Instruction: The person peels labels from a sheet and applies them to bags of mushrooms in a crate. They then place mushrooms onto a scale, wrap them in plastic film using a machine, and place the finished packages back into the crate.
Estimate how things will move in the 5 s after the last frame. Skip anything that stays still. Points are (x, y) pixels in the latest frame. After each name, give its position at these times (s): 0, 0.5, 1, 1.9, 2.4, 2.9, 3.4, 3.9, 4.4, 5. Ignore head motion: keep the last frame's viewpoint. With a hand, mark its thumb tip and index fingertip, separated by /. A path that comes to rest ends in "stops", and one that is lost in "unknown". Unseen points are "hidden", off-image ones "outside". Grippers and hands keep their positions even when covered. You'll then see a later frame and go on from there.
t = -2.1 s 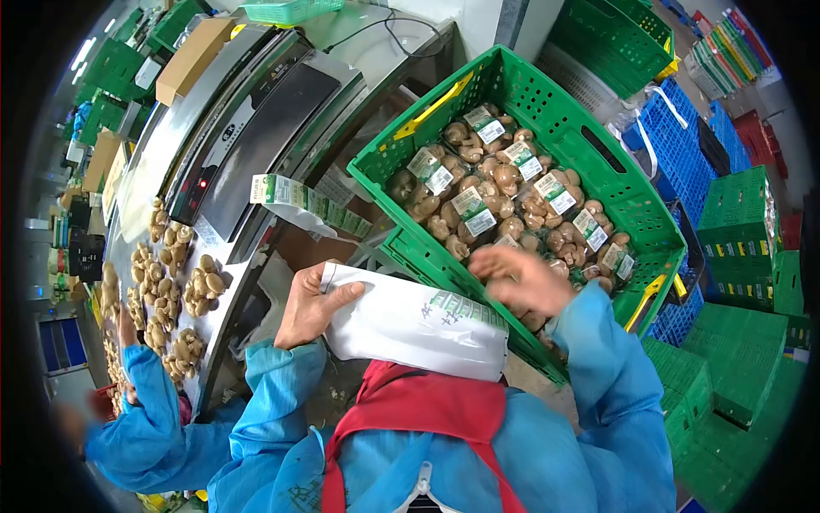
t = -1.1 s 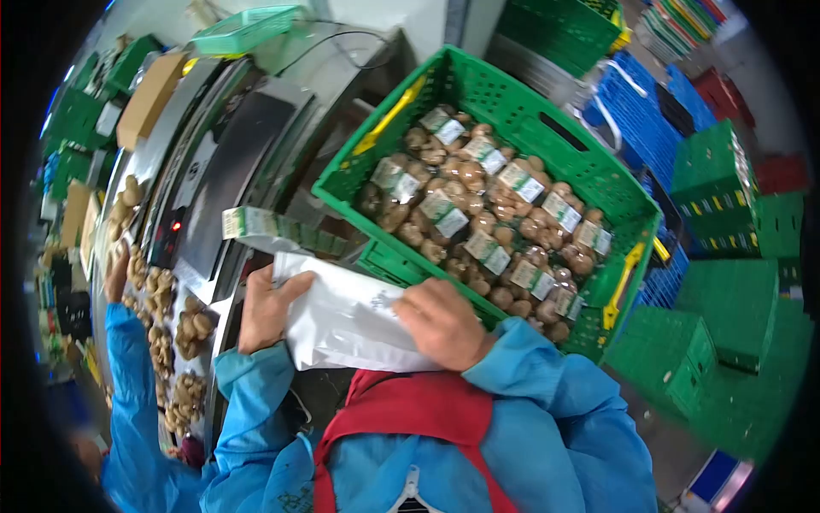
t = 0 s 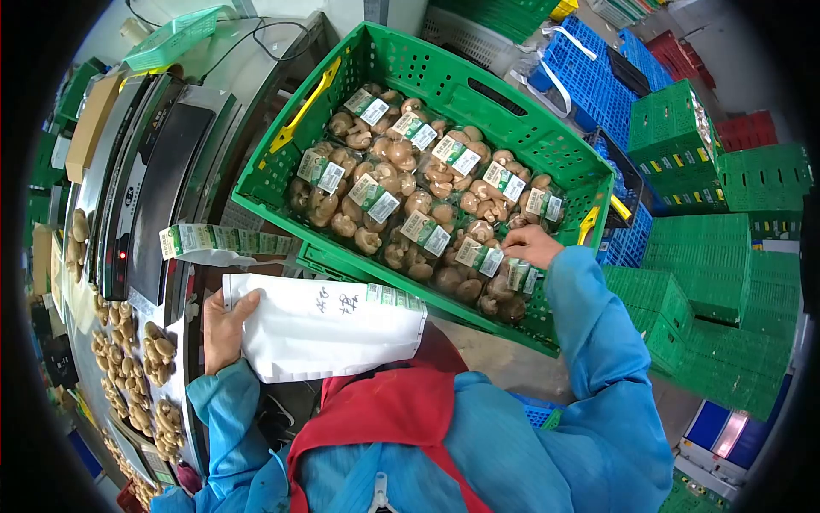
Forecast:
white label backing sheet: (327, 327) (327, 332) (326, 334) (313, 334) (289, 346) (293, 345) (300, 346) (305, 363) (312, 381) (235, 329)
small green sticker label: (502, 250) (474, 228) hidden hidden hidden hidden hidden hidden hidden hidden
left hand: (258, 297)/(257, 289) (258, 304)/(257, 295) (257, 304)/(256, 294) (253, 315)/(251, 299) (250, 323)/(249, 310) (245, 330)/(244, 309) (255, 323)/(255, 310) (256, 329)/(255, 314) (268, 389)/(258, 368) (156, 390)/(138, 355)
right hand: (505, 251)/(504, 248) (486, 242)/(489, 237) (525, 271)/(522, 262) (458, 259)/(447, 243) (324, 308)/(298, 284) (337, 307)/(323, 284) (338, 299)/(323, 288) (340, 312)/(342, 297) (359, 352)/(366, 333) (264, 325)/(274, 315)

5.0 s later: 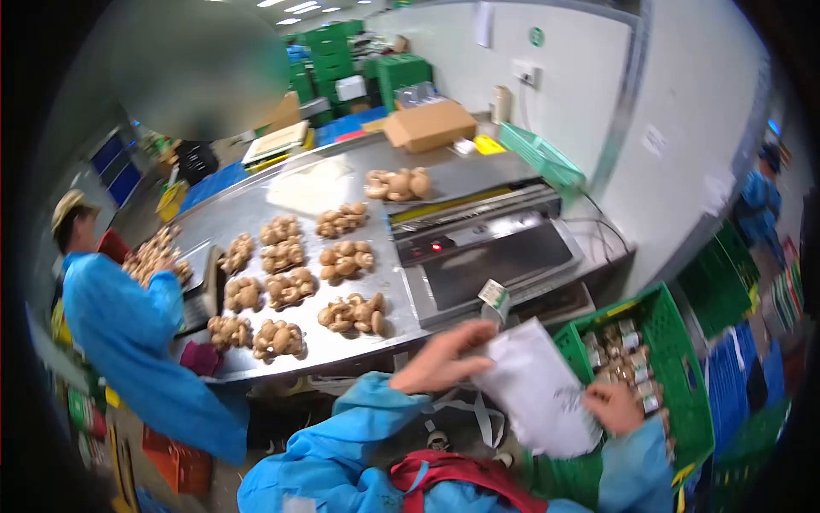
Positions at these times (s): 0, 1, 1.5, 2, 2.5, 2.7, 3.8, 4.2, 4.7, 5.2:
white label backing sheet: (538, 389) (601, 231) (588, 224) stops
clear tray of mushrooms: (397, 185) (397, 185) (397, 185) (408, 186) (450, 179) (450, 179) (450, 179) (454, 184) (478, 236) (478, 244)
clear plastic wrapping film: hidden hidden hidden hidden (467, 201) (466, 198) (439, 151) (452, 182) (477, 239) (477, 237)
left hand: (490, 363)/(492, 332) (377, 320)/(373, 316) (322, 240)/(324, 241) (367, 165)/(368, 181) (410, 175)/(408, 179) (398, 206)/(404, 199) (391, 165)/(410, 147) (420, 189)/(423, 182) (433, 236)/(445, 243) (433, 251)/(436, 260)
right hand: (587, 400)/(588, 401) (613, 228)/(618, 227) (575, 185)/(573, 188) (437, 169)/(441, 173) (504, 167)/(498, 164) (533, 184)/(520, 178) (489, 144)/(469, 138) (484, 174)/(478, 175) (520, 210)/(514, 224) (531, 230)/(518, 239)

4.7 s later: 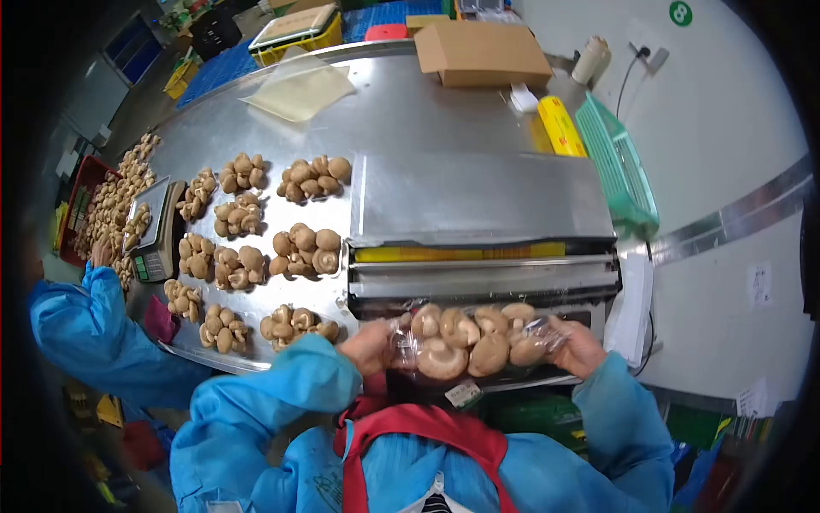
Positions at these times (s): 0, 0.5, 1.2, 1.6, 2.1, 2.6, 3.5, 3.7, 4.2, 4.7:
clear tray of mushrooms: (474, 341) (470, 345) (472, 386) (419, 469) (418, 494) (590, 468) hidden hidden hidden hidden
clear tray of mushrooms: (297, 327) (297, 327) (297, 327) (297, 327) (297, 327) (297, 327) (297, 327) (302, 332) (286, 270) (464, 200)
clear plastic wrapping film: (474, 328) (477, 320) hidden hidden hidden hidden hidden hidden hidden (474, 273)
left hand: (409, 310)/(426, 317) (404, 329)/(405, 339) (439, 330)/(430, 325) (416, 433)/(418, 434) (360, 485)/(379, 506) (528, 480)/(536, 468) (242, 324)/(242, 314) (258, 307)/(269, 308) (209, 241)/(246, 245) (388, 164)/(396, 179)
right hand: (557, 309)/(538, 325) (555, 344)/(533, 341) (525, 398)/(514, 397) (427, 445)/(440, 451) outside/(439, 478) (594, 478)/(589, 467) (339, 391)/(351, 365) (318, 346)/(342, 327) (334, 273)/(349, 248) (544, 194)/(538, 189)

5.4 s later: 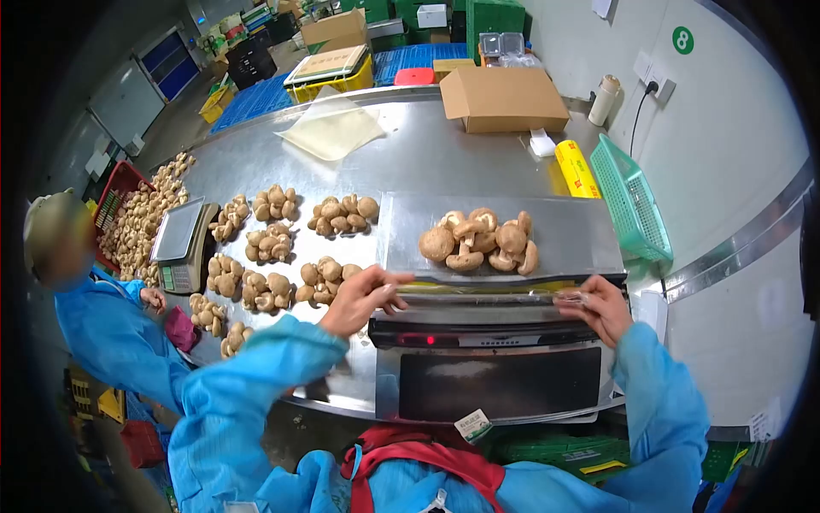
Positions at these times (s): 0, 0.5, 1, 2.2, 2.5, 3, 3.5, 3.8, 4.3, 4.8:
clear tray of mushrooms: (478, 241) (478, 241) (481, 263) (469, 373) (464, 375) (440, 402) (429, 395) (425, 384) (387, 421) (331, 467)
clear plastic wrapping film: (484, 299) (496, 186) (487, 255) (480, 351) hidden hidden hidden hidden hidden hidden
left hand: (393, 290)/(396, 289) (401, 186)/(440, 167) (432, 236)/(442, 229) (416, 364)/(411, 366) (403, 352)/(401, 355) (364, 372)/(362, 378) (361, 362)/(356, 366) (372, 354)/(369, 358) (337, 385)/(338, 384) (308, 418)/(326, 415)
right hand: (586, 293)/(587, 292) (573, 198)/(548, 179) (544, 240)/(534, 239) (526, 384)/(518, 385) (526, 387)/(518, 389) (528, 405)/(516, 412) (493, 397)/(486, 397) (488, 381)/(486, 381) (395, 434)/(403, 406) (321, 444)/(326, 440)

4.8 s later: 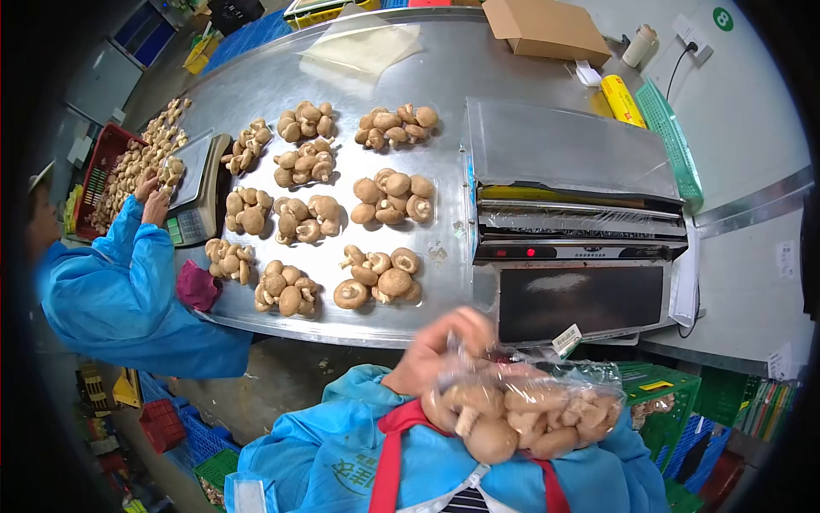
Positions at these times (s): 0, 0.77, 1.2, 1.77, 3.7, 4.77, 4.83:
clear tray of mushrooms: (523, 410) (525, 411) (627, 410) (654, 446) hidden hidden hidden
left hand: (465, 357)/(482, 348) (461, 342)/(502, 362) (648, 348)/(652, 353) (685, 413)/(678, 415) outside (243, 410)/(233, 397) (275, 334)/(270, 311)
right hand: (535, 381)/(555, 370) (557, 448)/(557, 405) (623, 437)/(623, 410) (645, 458)/(642, 450) (629, 460)/(631, 453) (492, 405)/(491, 392) (445, 380)/(445, 368)

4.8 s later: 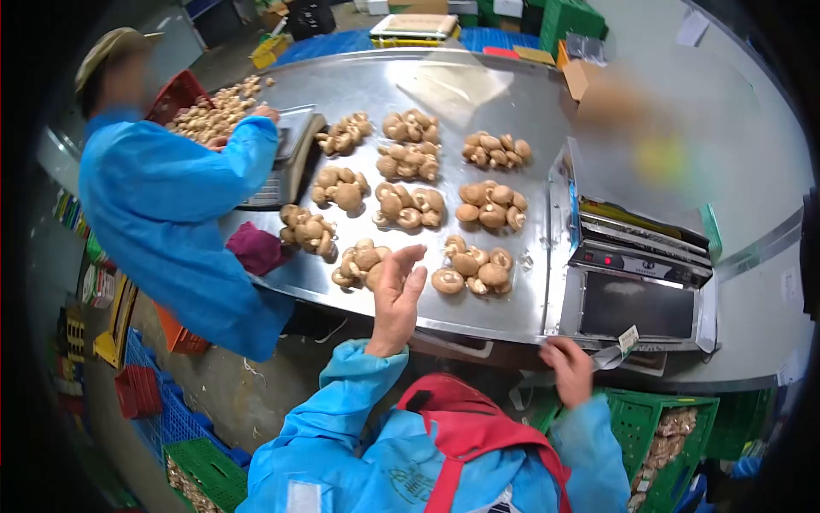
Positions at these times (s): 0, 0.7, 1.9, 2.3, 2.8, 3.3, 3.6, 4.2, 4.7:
clear tray of mushrooms: (474, 268) (475, 260) (625, 192) (625, 192) (625, 192) (625, 192) (626, 193) (631, 286) (622, 301)
clear plastic wrapping film: hidden hidden (656, 235) (653, 235) (702, 177) (645, 160) (632, 181) (644, 269) (636, 279)
left hand: (423, 272)/(419, 251) (443, 226)/(445, 224) (601, 211)/(614, 205) (595, 216)/(609, 220) (654, 141)/(659, 139) (605, 148)/(621, 131) (607, 161)/(613, 153) (612, 246)/(615, 259) (597, 282)/(594, 290)
right hand: (551, 350)/(548, 342) (514, 268)/(522, 248) (700, 255)/(693, 246) (690, 235)/(693, 236) (742, 209)/(744, 202) (676, 183)/(672, 156) (663, 199)/(659, 188) (680, 262)/(671, 270) (670, 290)/(665, 297)

